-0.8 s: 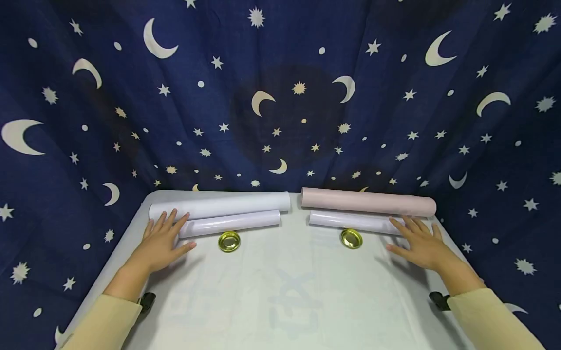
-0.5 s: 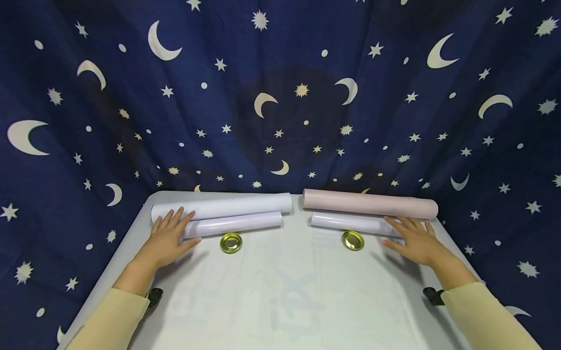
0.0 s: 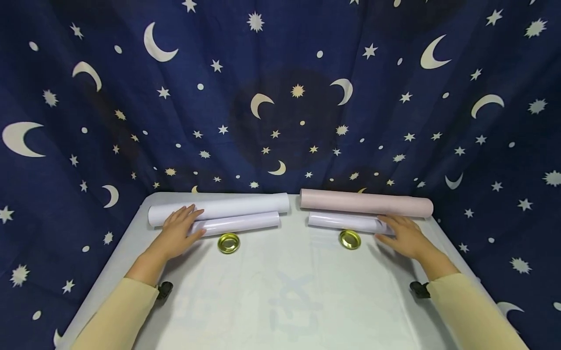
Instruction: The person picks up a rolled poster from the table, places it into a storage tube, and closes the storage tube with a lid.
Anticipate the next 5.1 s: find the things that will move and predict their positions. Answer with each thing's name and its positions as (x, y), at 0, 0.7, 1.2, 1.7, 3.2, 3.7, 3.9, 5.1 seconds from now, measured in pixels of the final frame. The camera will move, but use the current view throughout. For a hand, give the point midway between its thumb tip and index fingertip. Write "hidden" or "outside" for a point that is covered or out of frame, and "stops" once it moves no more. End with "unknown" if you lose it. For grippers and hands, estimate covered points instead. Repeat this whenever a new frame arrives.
white storage tube: (218, 208) (218, 208) (218, 208) (218, 208) (216, 209) (205, 210) (203, 210) (207, 219)
glossy white rolled poster: (360, 224) (360, 224) (360, 224) (360, 223) (360, 221) (361, 219) (360, 218) (352, 210)
left hand: (212, 221) (220, 211) (224, 205) (230, 204) (229, 208) (220, 209) (218, 210) (219, 219)
right hand: (388, 227) (385, 226) (384, 224) (380, 224) (380, 223) (382, 219) (381, 217) (373, 210)

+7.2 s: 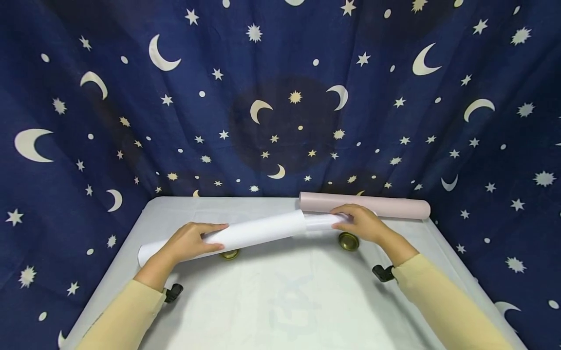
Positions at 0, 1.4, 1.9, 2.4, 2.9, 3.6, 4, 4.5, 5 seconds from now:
glossy white rolled poster: (323, 223) (309, 224) (307, 225) (306, 226) (306, 227) (303, 228) (300, 228) (290, 230) (282, 232)
right hand: (341, 220) (334, 222) (346, 213) (359, 215) (361, 219) (359, 219) (357, 218) (352, 219) (346, 222)

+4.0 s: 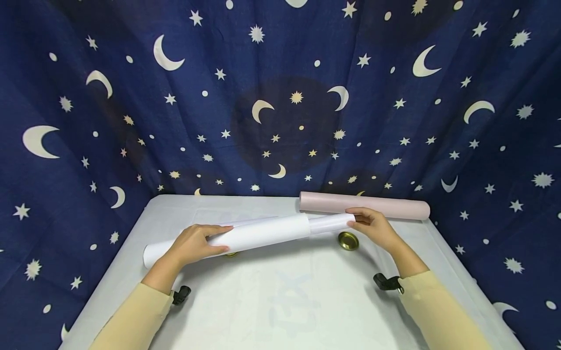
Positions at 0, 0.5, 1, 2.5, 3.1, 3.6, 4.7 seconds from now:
glossy white rolled poster: (300, 227) (290, 229) (283, 230) (262, 236) hidden hidden hidden
right hand: (357, 218) (352, 218) (345, 221) (325, 228) (336, 223) (352, 228) (356, 239)

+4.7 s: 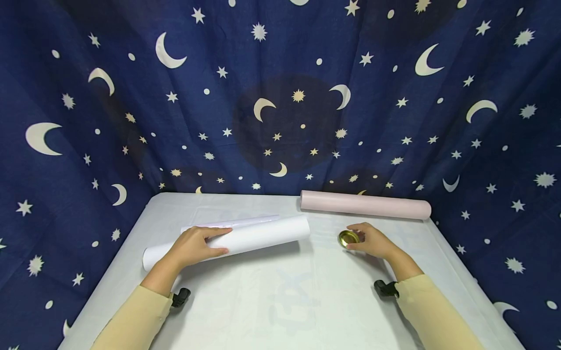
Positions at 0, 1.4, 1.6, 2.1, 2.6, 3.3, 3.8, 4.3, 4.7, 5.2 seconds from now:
gold metal lid: (349, 239) (352, 234) (350, 232) (343, 227) (337, 224) (326, 225) (319, 226) stops
right hand: (356, 238) (357, 236) (355, 235) (350, 230) (345, 226) (334, 227) (328, 229) stops

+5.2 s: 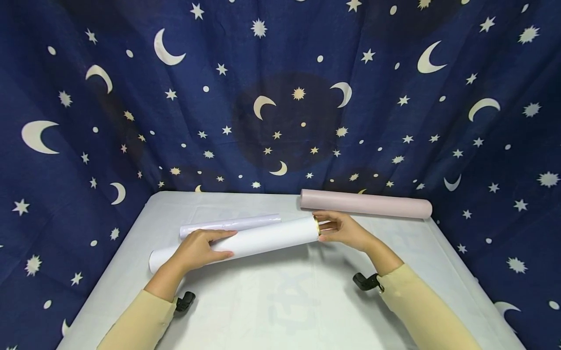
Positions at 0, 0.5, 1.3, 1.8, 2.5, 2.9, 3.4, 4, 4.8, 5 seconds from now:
white storage tube: (234, 243) (234, 243) (234, 244) (233, 243) (233, 245) (233, 243) (233, 243) (232, 236) (220, 220) (218, 217)
left hand: (243, 245) (243, 244) (245, 244) (245, 244) (246, 246) (245, 245) (244, 244) (243, 239) (234, 221) (233, 216)
right hand: (325, 227) (324, 226) (325, 228) (324, 227) (323, 229) (322, 226) (321, 226) (321, 222) (336, 212) (341, 210)

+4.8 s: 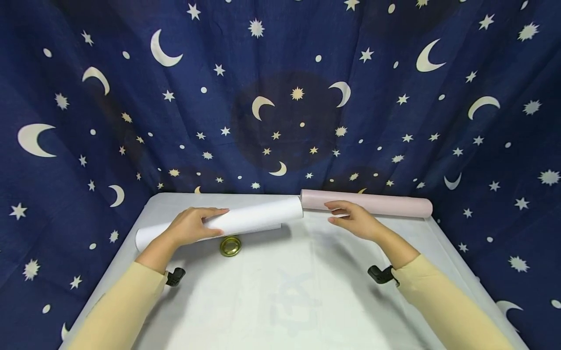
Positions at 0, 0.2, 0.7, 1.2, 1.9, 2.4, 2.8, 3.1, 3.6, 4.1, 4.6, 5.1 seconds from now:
white storage tube: (219, 222) (217, 219) (212, 212) (215, 210) (217, 213) stops
pink storage tube: (367, 204) (367, 204) (367, 204) (367, 204) (366, 203) (366, 203) (367, 204) (367, 205) (367, 206) (368, 212) (367, 217) (367, 220)
left hand: (234, 222) (232, 218) (230, 211) (232, 209) (234, 211) (235, 212) (235, 212) (235, 212) (234, 214) (230, 225) (224, 232) (218, 236)
right hand: (336, 213) (341, 210) (353, 203) (359, 198) (358, 199) (358, 199) (356, 201) (356, 202) (357, 203) (355, 210) (351, 214) (351, 215)

